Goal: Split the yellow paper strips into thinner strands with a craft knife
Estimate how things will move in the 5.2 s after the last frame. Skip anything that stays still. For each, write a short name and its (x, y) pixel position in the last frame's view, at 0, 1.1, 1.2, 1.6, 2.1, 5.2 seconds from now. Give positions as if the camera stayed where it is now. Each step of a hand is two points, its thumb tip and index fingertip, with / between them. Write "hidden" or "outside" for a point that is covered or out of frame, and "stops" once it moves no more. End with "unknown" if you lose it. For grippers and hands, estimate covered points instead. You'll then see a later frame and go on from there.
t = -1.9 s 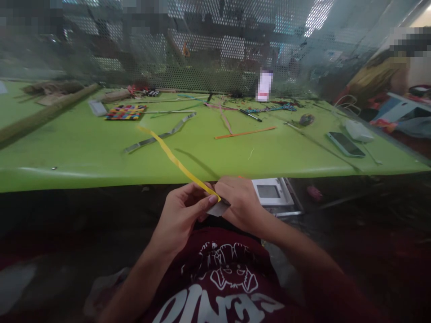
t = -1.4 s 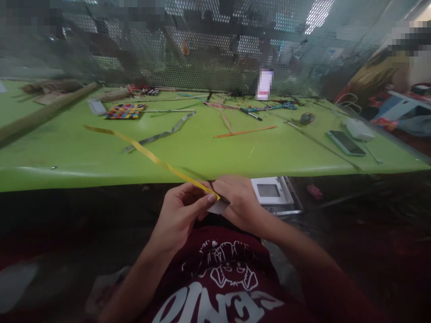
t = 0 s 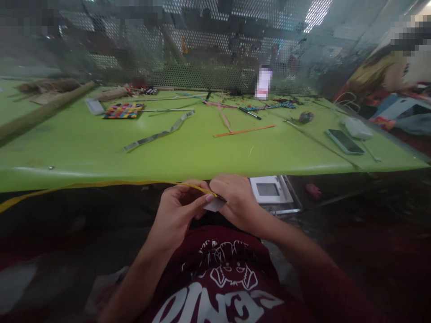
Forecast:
yellow paper strip: (108, 183) (104, 188) (119, 176) (137, 153) (178, 156) (203, 179)
craft knife with orange-red handle: (220, 201) (218, 198) (220, 197) (240, 196) (233, 187) (355, 53)
left hand: (215, 194)/(210, 190) (217, 196)/(211, 190) (216, 193)/(211, 190) (215, 192)/(209, 192) (222, 199)/(216, 198) (232, 222)/(228, 224)
right hand: (219, 194)/(219, 202) (216, 193)/(217, 201) (218, 192)/(221, 199) (225, 192)/(216, 192) (219, 182)/(218, 186) (331, 72)/(331, 80)

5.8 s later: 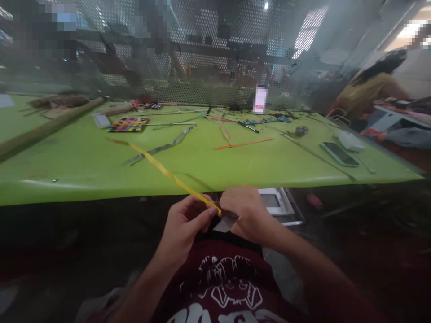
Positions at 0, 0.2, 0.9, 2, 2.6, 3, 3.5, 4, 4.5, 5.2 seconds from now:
yellow paper strip: (165, 171) (170, 176) (172, 177) (170, 175) (156, 172) (154, 173) (157, 175) (134, 178) (122, 188) (167, 179)
craft knife with orange-red handle: (228, 218) (225, 218) (223, 217) (223, 220) (223, 221) (223, 221) (223, 221) (222, 220) (235, 214) (247, 216)
right hand: (228, 213)/(229, 217) (228, 212)/(226, 216) (220, 210)/(223, 216) (215, 210)/(223, 218) (214, 210)/(225, 218) (214, 210)/(225, 219) (216, 210)/(222, 219) (213, 209)/(221, 220) (221, 208)/(232, 219) (222, 213)/(216, 215)

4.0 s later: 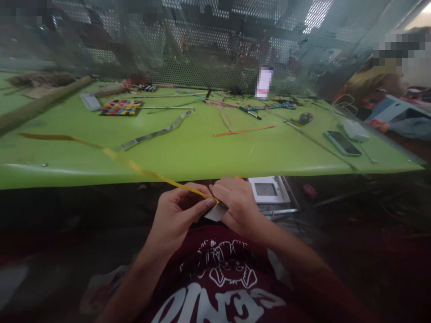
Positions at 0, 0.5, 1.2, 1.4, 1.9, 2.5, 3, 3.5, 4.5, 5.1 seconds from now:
yellow paper strip: (128, 162) (115, 172) (164, 164) (161, 163) (172, 166) (177, 165) (177, 163) (181, 165) (223, 182) (177, 164)
craft knife with orange-red handle: (222, 207) (235, 201) (248, 203) (245, 200) (244, 199) (244, 199) (241, 198) (243, 198) (233, 125) (275, 165)
left hand: (216, 202)/(211, 197) (215, 199)/(211, 196) (214, 199)/(209, 195) (213, 200)/(209, 196) (216, 203)/(211, 198) (217, 202)/(212, 198) (217, 204)/(212, 199) (219, 206)/(214, 200) (244, 253)/(240, 250) (219, 200)/(216, 199)
right hand: (213, 196)/(221, 206) (221, 195)/(232, 206) (222, 200)/(216, 201) (221, 201)/(215, 199) (218, 202)/(216, 204) (222, 202)/(218, 203) (219, 205)/(218, 206) (223, 203)/(223, 207) (230, 137)/(232, 138) (255, 171)/(274, 177)

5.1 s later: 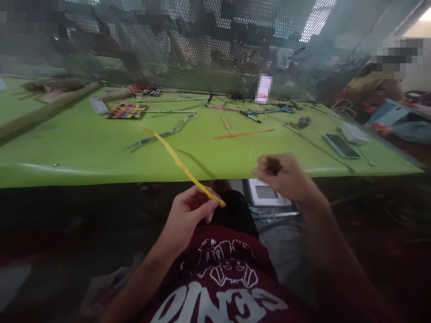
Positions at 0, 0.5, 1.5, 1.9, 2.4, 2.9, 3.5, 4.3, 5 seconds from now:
yellow paper strip: (181, 164) (189, 154) (236, 161) (240, 166) (223, 168) (190, 171) (185, 169) (185, 170) (182, 171)
craft knife with orange-red handle: (273, 166) (250, 189) (234, 188) (243, 185) (232, 185) (232, 172) (221, 208) stops
left hand: (220, 200)/(217, 198) (211, 198)/(215, 195) (214, 192)/(215, 190) (169, 204)/(166, 204) (199, 219)/(203, 215) (213, 207)/(209, 207) (215, 200)/(214, 200) stops
right hand: (254, 172)/(272, 178) (227, 192)/(223, 182) (213, 189)/(218, 188) (223, 184)/(228, 185) (214, 188)/(215, 189) (210, 178)/(219, 182) (217, 201)/(221, 206) (216, 200)/(220, 206) (214, 199)/(219, 208)

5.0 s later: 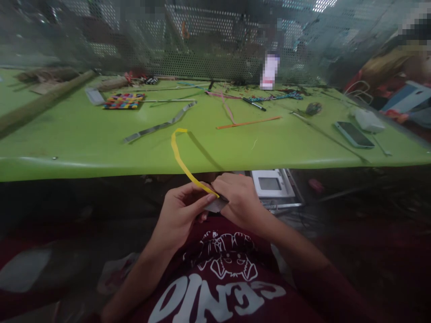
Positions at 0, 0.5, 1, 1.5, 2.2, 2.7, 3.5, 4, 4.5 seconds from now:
yellow paper strip: (181, 162) (173, 165) (173, 164) (172, 165) (171, 164) (170, 164) (170, 164) (174, 163) (175, 162)
craft knife with orange-red handle: (222, 201) (220, 201) (220, 200) (220, 199) (217, 197) (216, 196) (213, 197) (214, 196) (217, 195)

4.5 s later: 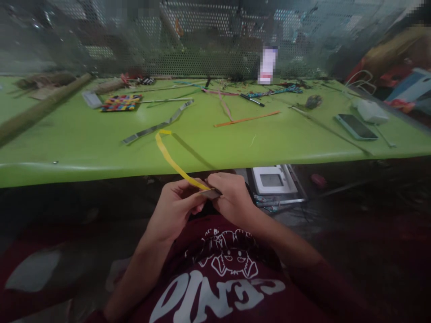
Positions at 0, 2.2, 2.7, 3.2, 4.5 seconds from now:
yellow paper strip: (171, 161) (224, 193) (218, 184) (210, 178) (183, 157)
craft knife with orange-red handle: (215, 193) (327, 62) (323, 84) (327, 71) (224, 194)
left hand: (211, 195)/(210, 189) (240, 242)/(239, 233) (237, 231)/(234, 232) (236, 225)/(229, 227) (217, 186)/(219, 192)
right hand: (213, 189)/(218, 196) (328, 46)/(329, 66) (324, 84)/(324, 96) (326, 79)/(329, 81) (218, 190)/(222, 196)

